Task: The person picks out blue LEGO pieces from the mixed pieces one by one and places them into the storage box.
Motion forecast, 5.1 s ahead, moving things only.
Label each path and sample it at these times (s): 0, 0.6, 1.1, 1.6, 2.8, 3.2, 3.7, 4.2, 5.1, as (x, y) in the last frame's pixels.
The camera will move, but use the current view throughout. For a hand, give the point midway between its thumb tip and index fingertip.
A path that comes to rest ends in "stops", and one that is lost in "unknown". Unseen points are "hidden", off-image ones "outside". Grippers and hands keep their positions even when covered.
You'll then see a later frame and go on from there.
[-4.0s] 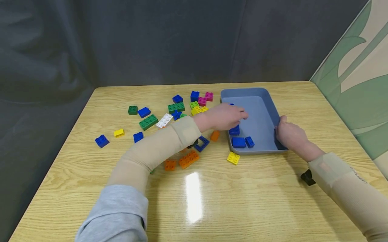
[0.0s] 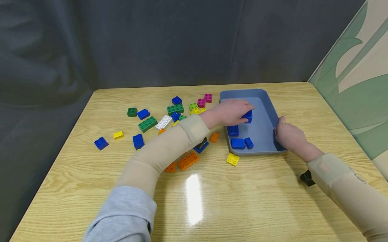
tall blue square block: (247, 116) (250, 131) (249, 132) stops
blue square frame piece: (201, 145) (201, 145) (201, 145) (201, 145) (201, 145) (201, 145) (200, 144) (200, 144) (203, 138)
left hand: (255, 116) (260, 129) (257, 131) (252, 128) (211, 127) (208, 141) (205, 144) (205, 144) (208, 139)

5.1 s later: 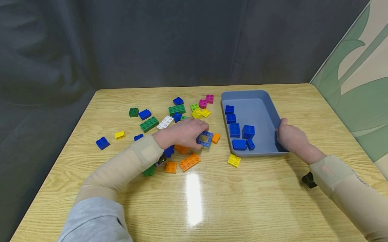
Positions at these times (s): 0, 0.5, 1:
blue square frame piece: (204, 138) (210, 131) hidden
left hand: (209, 140) (214, 132) unknown

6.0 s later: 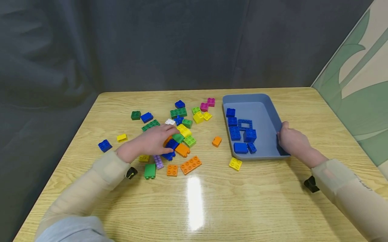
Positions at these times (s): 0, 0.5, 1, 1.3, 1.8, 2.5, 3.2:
blue square brick: (173, 145) (172, 145) (173, 145) (173, 145) (173, 143) (190, 125) hidden
left hand: (181, 142) (178, 145) (178, 147) (178, 147) (178, 144) (197, 126) unknown

